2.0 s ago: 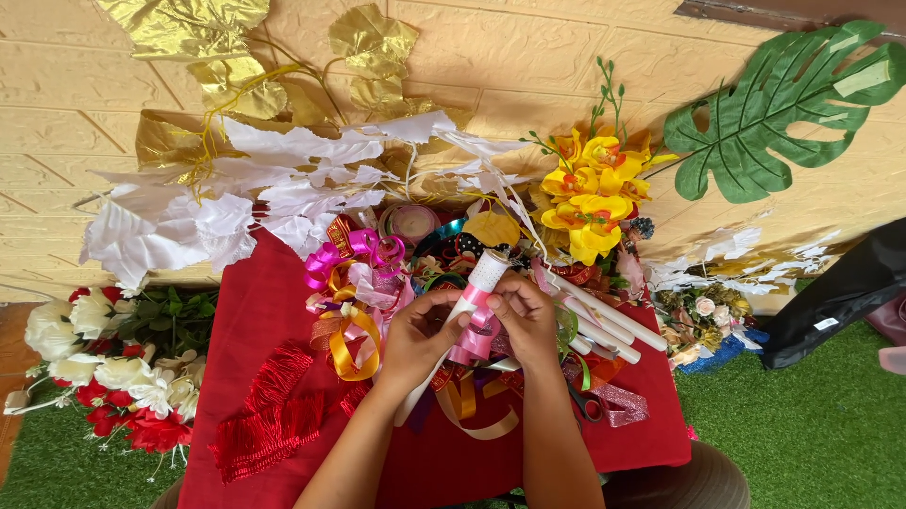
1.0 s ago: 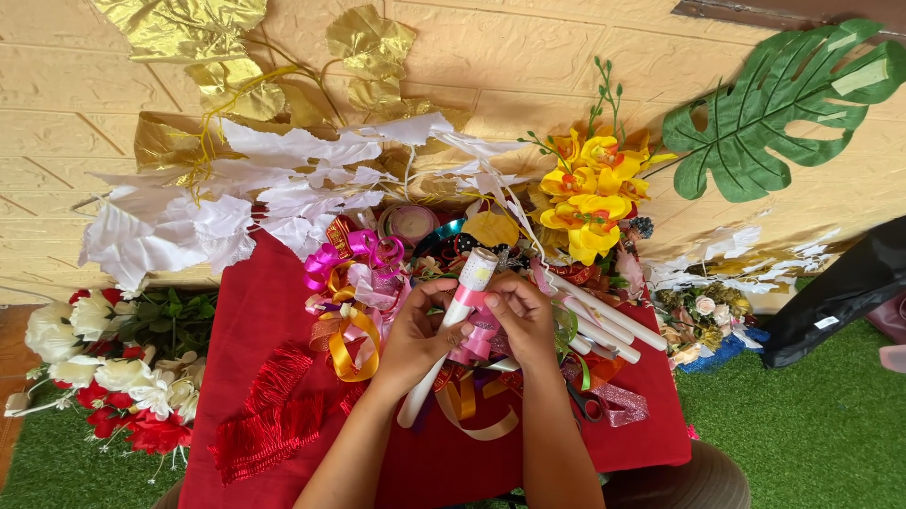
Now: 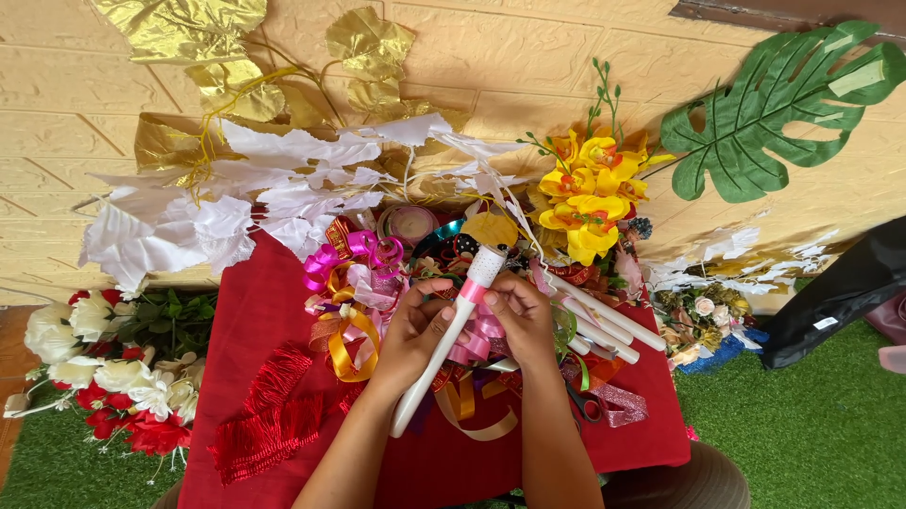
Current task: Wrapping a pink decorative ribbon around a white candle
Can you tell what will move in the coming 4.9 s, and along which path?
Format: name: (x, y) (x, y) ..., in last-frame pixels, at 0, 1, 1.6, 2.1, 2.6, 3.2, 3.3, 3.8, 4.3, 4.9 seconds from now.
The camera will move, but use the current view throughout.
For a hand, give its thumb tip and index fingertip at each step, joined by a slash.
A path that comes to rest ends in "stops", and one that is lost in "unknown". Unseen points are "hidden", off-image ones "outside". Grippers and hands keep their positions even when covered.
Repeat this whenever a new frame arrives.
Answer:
white candle: (443, 342) (441, 341) (433, 340) (433, 339) (431, 333) (423, 329) (420, 328) (417, 326) (410, 339) (374, 325)
pink satin ribbon: (478, 314) (476, 312) (473, 305) (472, 303) (473, 302) (472, 299) (470, 296) (471, 294) (463, 303) (446, 283)
left hand: (453, 311)/(450, 284) (460, 315)/(445, 274) (462, 317)/(444, 280) (453, 311)/(432, 270) (434, 301)/(429, 268) (445, 311)/(414, 262) (439, 307)/(406, 261) (418, 297)/(404, 259) (407, 287)/(436, 304) (353, 270)/(388, 284)
right hand: (486, 294)/(486, 301) (484, 293)/(483, 295) (477, 293)/(477, 293) (481, 292)/(481, 292) (480, 291)/(478, 291) (486, 291)/(486, 287) (486, 291)/(486, 285) (492, 290)/(491, 284) (481, 299)/(480, 292) (509, 290)/(504, 278)

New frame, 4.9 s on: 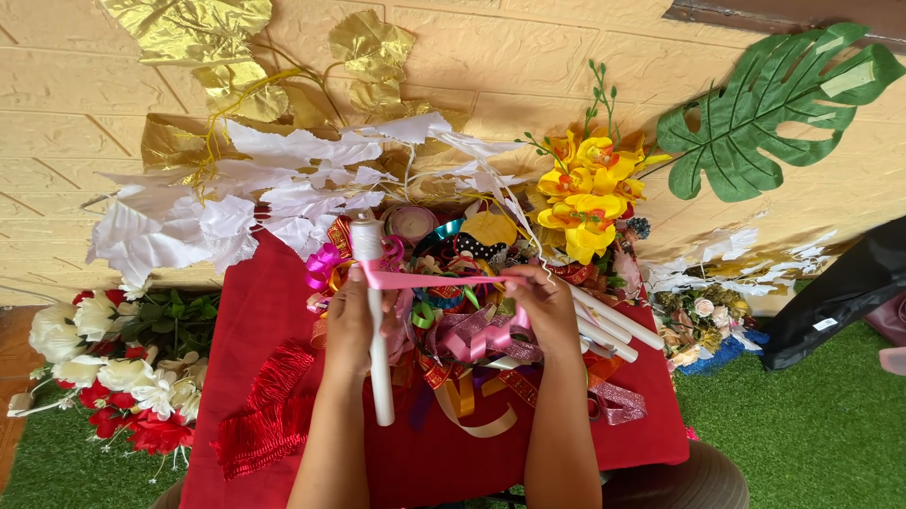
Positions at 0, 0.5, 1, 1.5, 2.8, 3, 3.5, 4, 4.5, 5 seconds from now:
white candle: (375, 322) (378, 316) (404, 322) (406, 322) (418, 330) (419, 326) (420, 321) (418, 318) (414, 323) (411, 322)
pink satin ribbon: (446, 281) (423, 277) (450, 300) (450, 301) (446, 296) (450, 294) stops
left hand: (355, 269)/(389, 282) (360, 268)/(385, 285) (416, 285)/(422, 296) (431, 290)/(428, 293) (455, 306)/(448, 292) (453, 310)/(450, 282) (442, 305)/(434, 271) (436, 302)/(421, 264) (422, 291)/(409, 259) (429, 297)/(404, 257)
right hand: (508, 289)/(504, 277) (569, 284)/(550, 257) (472, 297)/(466, 272) (453, 298)/(447, 266) (455, 292)/(458, 294) (464, 293)/(463, 293) (468, 292)/(465, 291) (466, 292)/(466, 293) (472, 286)/(470, 291) (475, 285)/(471, 288)

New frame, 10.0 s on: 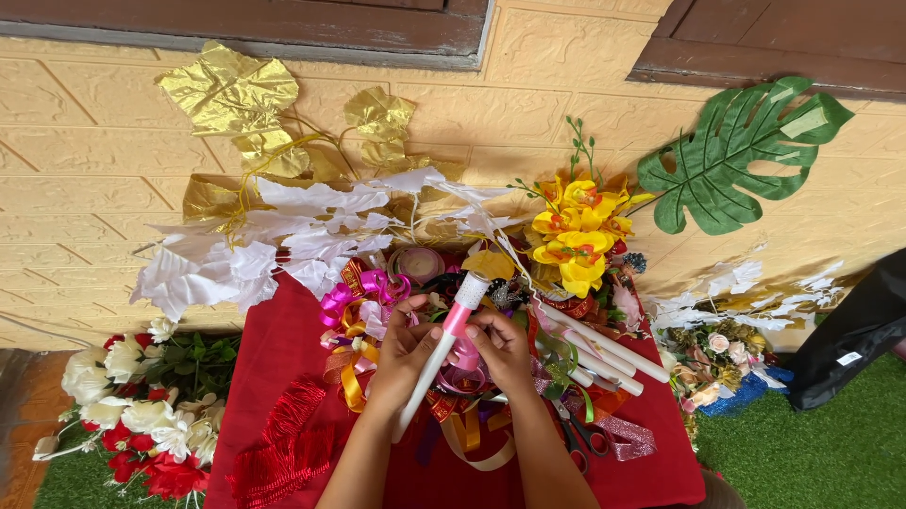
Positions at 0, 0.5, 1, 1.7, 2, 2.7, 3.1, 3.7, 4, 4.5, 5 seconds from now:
white candle: (435, 359) (434, 363) (431, 366) (442, 359) (434, 362) (425, 359) (426, 361) (427, 361) (424, 353) stops
left hand: (437, 330)/(425, 300) (432, 331)/(424, 301) (435, 332)/(435, 301) (445, 329)/(454, 313) (442, 322)/(462, 334) (432, 313)/(451, 344) (432, 316)/(453, 345) (450, 337)/(453, 330) (436, 331)/(439, 327) (420, 313)/(445, 334) (422, 315)/(440, 322)

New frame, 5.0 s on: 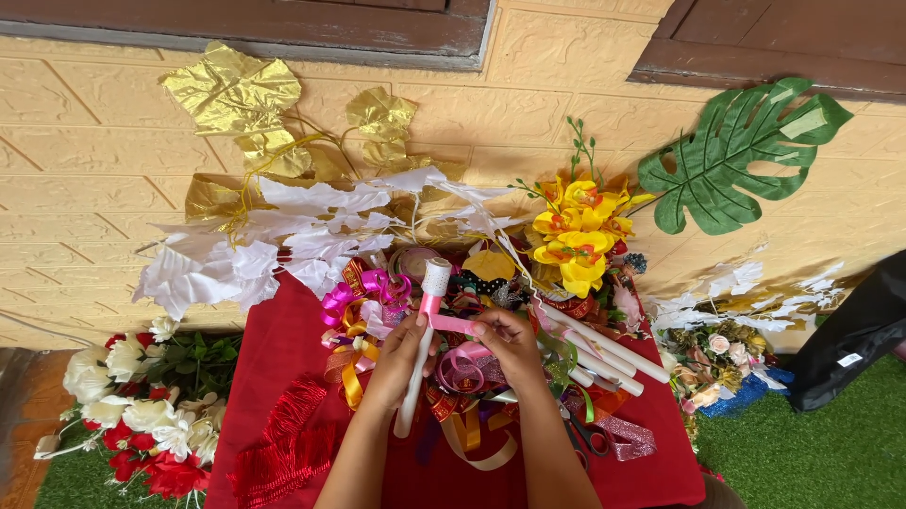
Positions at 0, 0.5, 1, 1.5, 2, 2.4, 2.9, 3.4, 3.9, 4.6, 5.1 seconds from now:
left hand: (423, 315)/(441, 322) (420, 312)/(434, 320) (449, 328)/(449, 337) (460, 336)/(459, 341) (460, 335)/(458, 338) (438, 328)/(454, 331) (434, 323)/(446, 321) (440, 322)/(453, 325) (434, 314)/(449, 330) (438, 314)/(451, 333) (426, 310)/(440, 328)
right hand: (475, 322)/(473, 325) (492, 316)/(481, 322) (471, 325)/(464, 305) (459, 329)/(459, 327) (461, 326)/(460, 330) (459, 328)/(458, 333) (464, 328)/(461, 330) (459, 329)/(457, 329) (476, 331)/(481, 330) (453, 335)/(463, 340) (464, 328)/(471, 335)

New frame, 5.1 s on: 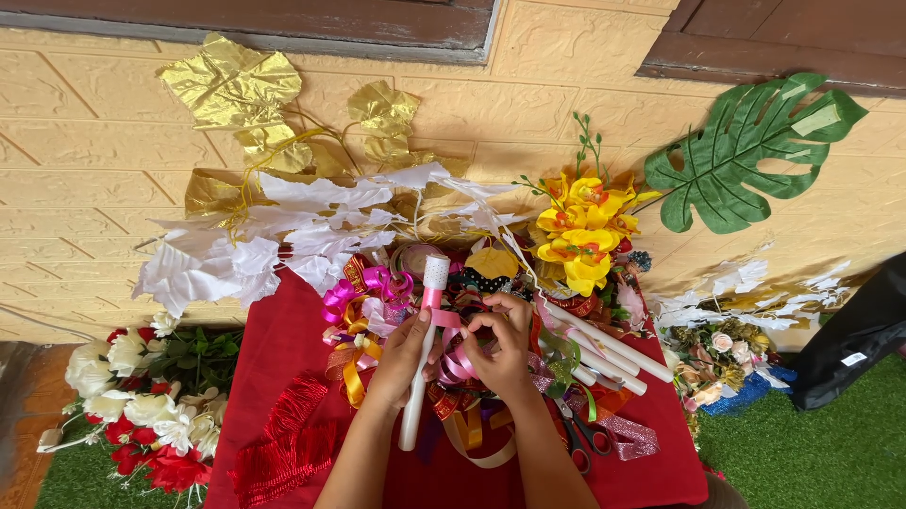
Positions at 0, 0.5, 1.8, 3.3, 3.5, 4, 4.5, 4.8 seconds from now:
white candle: (422, 353) (423, 354) (443, 364) (442, 380) stops
pink satin ribbon: (447, 321) (449, 323) (462, 335) (452, 341) (452, 341) (447, 337) stops
left hand: (428, 308)/(442, 325) (432, 310)/(444, 321) (446, 335)/(461, 348) (448, 331)/(446, 326) (447, 331)/(446, 327) (449, 327)/(447, 319) (447, 331)/(450, 325) (439, 325)/(448, 327)
right hand: (466, 326)/(473, 333) (496, 313)/(490, 313) (463, 339)/(461, 331) (443, 352)/(458, 346) (443, 351)/(458, 345) (442, 349)/(451, 341) (441, 352)/(451, 341) (446, 347)/(456, 346)

